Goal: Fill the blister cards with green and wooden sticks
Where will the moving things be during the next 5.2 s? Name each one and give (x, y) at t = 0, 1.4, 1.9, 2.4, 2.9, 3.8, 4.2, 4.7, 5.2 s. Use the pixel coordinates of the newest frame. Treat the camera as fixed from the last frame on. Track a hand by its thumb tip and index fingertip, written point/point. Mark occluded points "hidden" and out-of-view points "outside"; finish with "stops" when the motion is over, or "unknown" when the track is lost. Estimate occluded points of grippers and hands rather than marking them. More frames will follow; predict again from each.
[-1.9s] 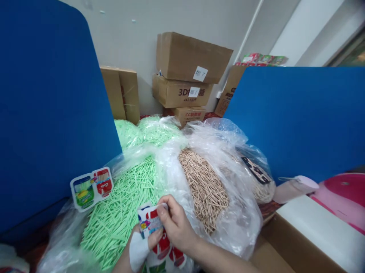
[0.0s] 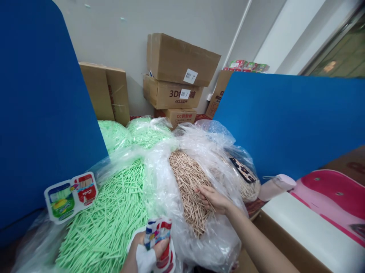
green and red printed blister pack: (158, 235) (184, 203) (185, 203) (183, 199) (172, 208) (146, 272) (146, 262) (148, 261) (139, 246)
bunch of wooden sticks: (204, 199) (207, 183) (207, 182) (193, 191) hidden hidden hidden hidden hidden
bunch of green sticks: hidden hidden hidden hidden hidden hidden (126, 220) (126, 212) (127, 198)
left hand: (167, 239)/(159, 249) (185, 207)/(186, 214) (184, 208)/(185, 213) (189, 204)/(188, 209) (176, 210)/(173, 213) outside outside outside outside
right hand: (197, 187)/(197, 194) (204, 183)/(199, 182) (203, 183)/(198, 182) (204, 187)/(200, 170) (171, 210)/(171, 200) (134, 226)/(127, 218) (127, 218)/(125, 219) (127, 208)/(119, 212) (122, 185)/(122, 188)

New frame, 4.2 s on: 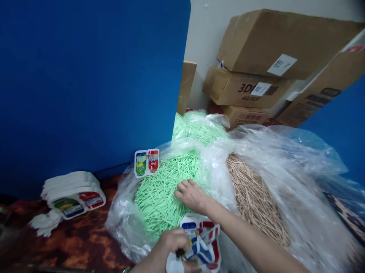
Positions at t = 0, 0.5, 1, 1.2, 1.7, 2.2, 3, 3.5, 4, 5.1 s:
green and red printed blister pack: (201, 244) (202, 244) (197, 227) (196, 224) (190, 194) (186, 198) (186, 207) (186, 204) (191, 203) (192, 186)
bunch of green sticks: (180, 197) (182, 191) (189, 180) (193, 179) (223, 161) (213, 169) (212, 181) (209, 183) (212, 188) (188, 189)
left hand: (199, 270)/(187, 264) (198, 261)/(188, 259) (197, 253)/(181, 245) (195, 243)/(179, 239) (187, 206)/(181, 214) (187, 204)/(183, 212) (183, 218)/(174, 225) (185, 215)/(180, 223) (188, 215)/(182, 223) (187, 195)/(184, 201)
right hand: (181, 196)/(179, 196) (183, 188)/(177, 188) (187, 168)/(184, 170) (190, 165)/(187, 168) (223, 153)/(217, 152) (212, 162)/(207, 160) (209, 173)/(205, 171) (205, 179)/(200, 176) (209, 183)/(202, 185) (204, 178)/(198, 172)

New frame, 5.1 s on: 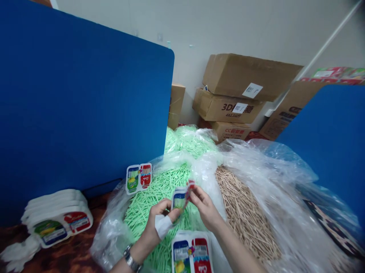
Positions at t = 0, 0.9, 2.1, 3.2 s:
green and red printed blister pack: (182, 199) (169, 199) (172, 213) hidden
bunch of green sticks: (179, 202) (162, 209) (163, 209) hidden
left hand: (178, 208)/(175, 215) (161, 213)/(157, 219) (169, 213)/(169, 205) unknown
right hand: (193, 191)/(188, 185) (180, 201)/(177, 195) (180, 198)/(180, 197) (201, 249)/(201, 236)

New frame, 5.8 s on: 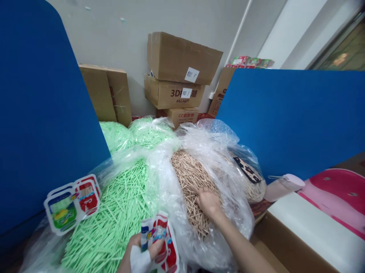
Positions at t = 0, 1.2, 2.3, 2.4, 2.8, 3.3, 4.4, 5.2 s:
green and red printed blister pack: hidden (172, 217) (177, 205) (179, 203) (154, 230) (121, 267) (123, 262) outside
bunch of wooden sticks: (200, 199) (207, 185) (185, 196) (183, 197) hidden hidden hidden hidden
bunch of green sticks: hidden hidden hidden hidden hidden hidden (123, 210) (127, 217)
right hand: (201, 197)/(200, 196) (207, 177)/(203, 177) (190, 194)/(185, 178) (190, 194)/(183, 178) (157, 219)/(164, 214) (126, 245)/(139, 243) (122, 209)/(118, 210) (128, 218)/(128, 218)

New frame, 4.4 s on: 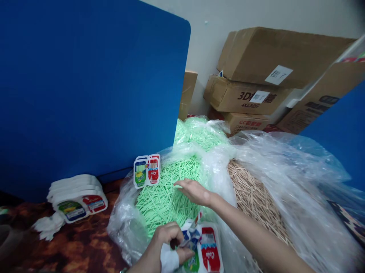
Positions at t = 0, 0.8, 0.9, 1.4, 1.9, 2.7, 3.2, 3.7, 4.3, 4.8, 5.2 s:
green and red printed blister pack: (192, 234) (200, 249) (199, 244) (194, 231) (188, 201) (188, 197) (184, 194) (186, 192) (186, 192) (177, 189) (149, 172)
bunch of green sticks: (180, 191) (180, 198) (177, 202) (187, 184) (213, 175) (194, 188) hidden hidden (175, 194) (167, 190) hidden
left hand: (189, 253)/(179, 252) (198, 270)/(186, 262) (198, 269)/(185, 261) (187, 245)/(179, 247) (184, 212)/(180, 218) (188, 205)/(184, 211) (184, 203)/(180, 209) (180, 201)/(180, 205) (182, 198)/(179, 190) (171, 191)/(171, 186) (149, 174)/(147, 173)
right hand: (180, 190)/(176, 189) (181, 199)/(181, 200) (180, 200)/(178, 202) (184, 181)/(184, 186) (213, 172)/(205, 172) (200, 181)/(197, 164) (190, 193)/(181, 178) (197, 188)/(195, 169) (195, 189)/(194, 189) (192, 186)/(190, 177) (199, 228)/(198, 218)

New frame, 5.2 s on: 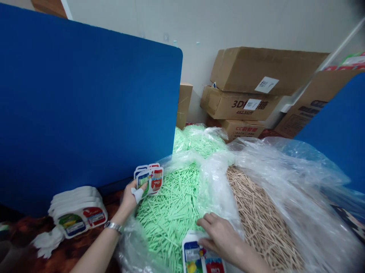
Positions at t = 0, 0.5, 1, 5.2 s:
green and red printed blister pack: (204, 259) (206, 257) (210, 234) hidden
left hand: (149, 183)/(147, 183) (140, 181)/(133, 173) (192, 242)/(182, 212) unknown
right hand: (200, 239)/(199, 229) (212, 237)/(213, 234) (216, 215)/(218, 223) (255, 225)/(253, 226)

